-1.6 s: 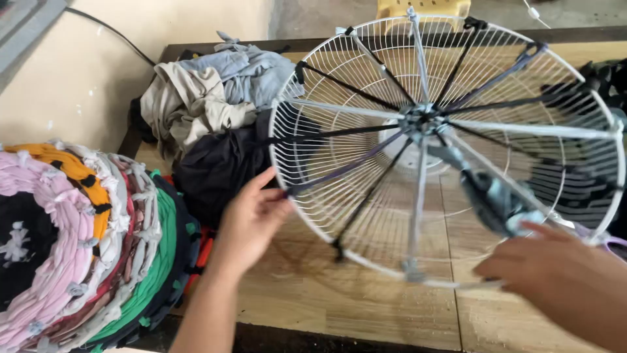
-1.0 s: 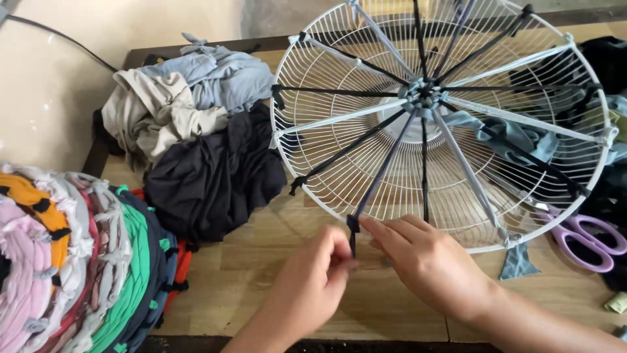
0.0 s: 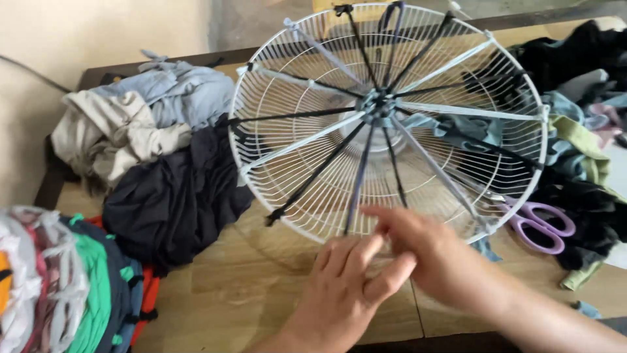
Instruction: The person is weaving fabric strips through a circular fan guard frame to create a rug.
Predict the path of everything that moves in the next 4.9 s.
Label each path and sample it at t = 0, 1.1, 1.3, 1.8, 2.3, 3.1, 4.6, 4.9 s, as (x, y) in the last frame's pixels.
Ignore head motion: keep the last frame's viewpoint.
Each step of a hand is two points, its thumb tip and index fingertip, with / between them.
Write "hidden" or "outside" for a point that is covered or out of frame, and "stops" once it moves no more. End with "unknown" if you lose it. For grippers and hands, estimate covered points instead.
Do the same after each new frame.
white wire fan guard with fabric spokes: (382, 118) (366, 157) (363, 157) (365, 162) (371, 167) (377, 162) stops
blue-gray fabric weaving strip: (460, 129) (367, 244) (362, 243) (399, 197) (384, 215) (353, 238) (383, 258) (387, 250)
left hand: (385, 269)/(408, 258) (382, 291)/(362, 265) (372, 286)/(353, 280) (341, 293)/(334, 298) (410, 324)/(382, 305) (355, 290)/(344, 287) (390, 314)/(371, 280) (373, 269)/(354, 250)
right hand: (399, 243)/(372, 207) (406, 228)/(400, 220) (392, 260)/(389, 243) (449, 183)/(417, 193) (408, 212)/(395, 194) (375, 277)/(363, 213) (395, 272)/(372, 218) (410, 248)/(387, 225)

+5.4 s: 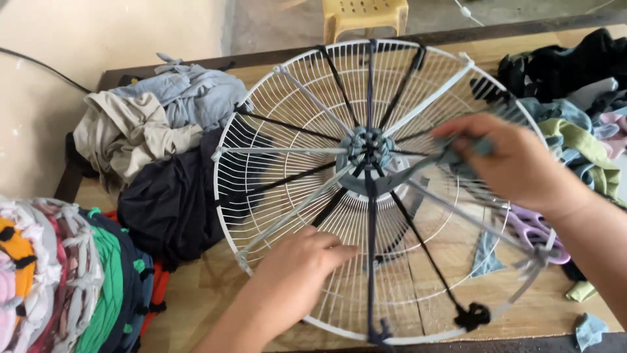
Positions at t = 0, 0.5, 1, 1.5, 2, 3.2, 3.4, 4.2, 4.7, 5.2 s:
white wire fan guard with fabric spokes: (374, 172) (372, 172) (393, 168) (385, 169) (378, 170) (384, 169) (388, 170) (381, 174) (379, 174) (382, 179)
blue-gray fabric weaving strip: (446, 157) (436, 177) (438, 186) (387, 267) (444, 185) (415, 257) (409, 251) (463, 124) (419, 206) (412, 279)
left hand: (323, 260)/(355, 248) (323, 263)/(354, 221) (366, 248)/(357, 211) (384, 312)/(366, 289) (306, 272)/(374, 240) (411, 339)/(416, 298) (405, 321)/(407, 298) (402, 309)/(385, 282) (334, 247)/(330, 208) (365, 296)/(373, 251)
right hand: (451, 161)/(430, 153) (439, 195)/(426, 190) (438, 216)/(432, 180) (452, 230)/(430, 219) (475, 173)/(462, 164) (453, 229)/(446, 219) (414, 290)/(410, 244) (479, 105)/(482, 116) (424, 220)/(427, 211) (421, 265)/(415, 252)

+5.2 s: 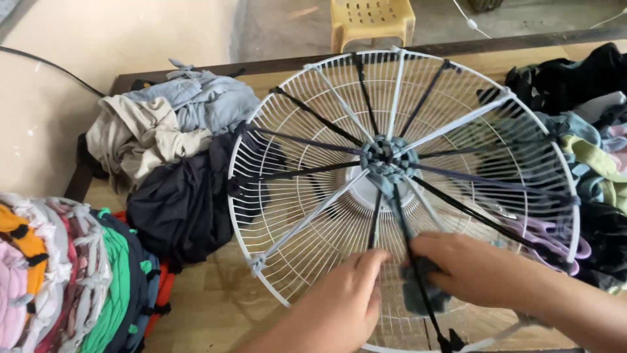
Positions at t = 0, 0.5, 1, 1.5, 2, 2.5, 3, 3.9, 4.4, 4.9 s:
white wire fan guard with fabric spokes: (394, 181) (396, 176) (395, 177) (395, 177) (398, 180) (381, 178) (380, 177) (382, 170) (377, 172) (380, 175)
blue-gray fabric weaving strip: (421, 282) (406, 285) (399, 294) (399, 290) (446, 168) (400, 278) (397, 268) (405, 224) (404, 233) (428, 223)
left hand: (375, 297)/(383, 253) (376, 291)/(385, 269) (370, 295)/(375, 278) (393, 298)/(382, 263) outside/(428, 336) (384, 302)/(382, 273) (388, 303)/(399, 268) (406, 298)/(384, 270) (359, 280)/(386, 267) (369, 251)/(376, 225)
right hand: (431, 268)/(425, 255) (431, 249)/(418, 235) (416, 256)/(402, 244) (411, 291)/(405, 275) (489, 168)/(476, 152) (429, 307)/(401, 294) (410, 272)/(403, 261) (438, 269)/(413, 243) (417, 250)/(421, 242) (432, 223)/(409, 200)

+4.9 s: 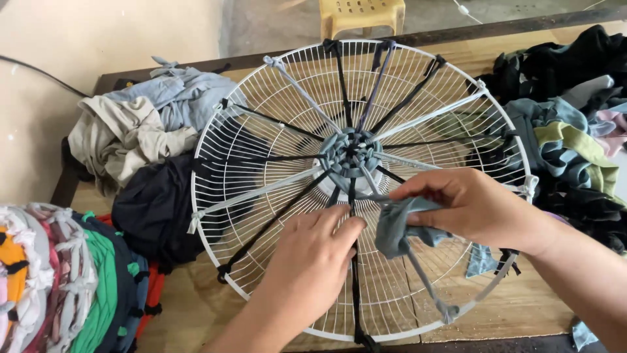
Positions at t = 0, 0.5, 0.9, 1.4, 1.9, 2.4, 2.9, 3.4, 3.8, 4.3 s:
white wire fan guard with fabric spokes: (357, 174) (355, 173) (353, 174) (379, 168) (380, 164) (378, 166) (379, 170) (361, 169) (360, 168) (341, 158)
blue-gray fabric weaving strip: (407, 221) (421, 162) (401, 224) (351, 234) (352, 229) (432, 197) (426, 209) (371, 239) (366, 238) (399, 184)
left hand: (348, 251)/(354, 224) (321, 245)/(328, 228) (325, 267)/(357, 233) (353, 280)/(337, 265) (353, 268)/(348, 252) (348, 269)/(361, 273) (393, 289)/(389, 259) (354, 251)/(338, 238) (359, 282)/(365, 250) (266, 227)/(279, 212)
right hand: (410, 220)/(388, 198) (434, 165)/(420, 151) (401, 267)/(394, 250) (413, 239)/(398, 236) (378, 258)/(375, 217) (462, 181)/(450, 176) (449, 203)/(446, 189) (428, 231)/(413, 228) (381, 268)/(376, 218) (434, 165)/(423, 159)

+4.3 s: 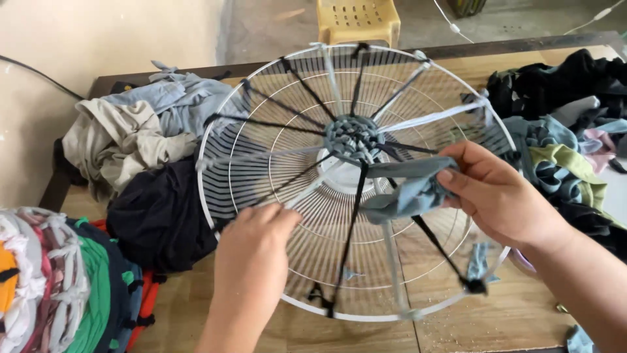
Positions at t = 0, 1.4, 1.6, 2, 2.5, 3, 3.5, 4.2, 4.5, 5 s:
white wire fan guard with fabric spokes: (356, 162) (368, 163) (368, 166) (370, 168) (368, 171) (366, 171) (372, 169) (386, 154) (375, 165) (367, 166)
blue-gray fabric weaving strip: (411, 191) (385, 251) (398, 222) (433, 194) (390, 232) (379, 231) (454, 208) (413, 223) (394, 234) (386, 231)
left hand: (278, 228)/(292, 214) (374, 283)/(374, 260) (341, 269)/(381, 254) (336, 262)/(369, 249) (337, 268)/(365, 246) (339, 271)/(367, 253) (337, 270)/(372, 246) (387, 271)/(383, 233) (370, 297)/(345, 218) (380, 255)/(366, 241)
right hand: (448, 173)/(436, 167) (387, 257)/(381, 231) (417, 223)/(405, 210) (435, 172)/(418, 182) (387, 241)/(385, 218) (378, 248)/(378, 220) (456, 157)/(448, 162) (404, 188)/(401, 198) (390, 227)/(399, 223) (393, 239)/(393, 230)

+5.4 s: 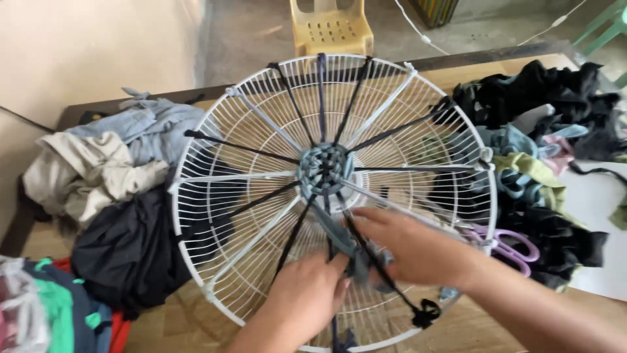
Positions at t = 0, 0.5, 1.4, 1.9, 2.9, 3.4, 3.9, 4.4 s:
white wire fan guard with fabric spokes: (329, 187) (327, 188) (329, 184) (317, 190) (325, 195) (326, 196) (344, 194) (336, 195)
blue-gray fabric weaving strip: (361, 257) (381, 204) (362, 209) (344, 239) (333, 252) (360, 220) (400, 193) (344, 230)
left hand: (346, 285)/(339, 269) (332, 277)/(347, 237) (271, 248)/(290, 218) (340, 276)/(348, 244) (356, 312)/(320, 280) (303, 327)/(352, 279) (243, 249)/(272, 227) (346, 290)/(348, 272)
right hand: (363, 260)/(350, 222) (402, 197)/(385, 194) (386, 198)/(384, 185) (382, 269)/(380, 258) (394, 241)/(383, 221) (408, 217)/(391, 202) (424, 176)/(426, 166) (369, 292)/(348, 278)

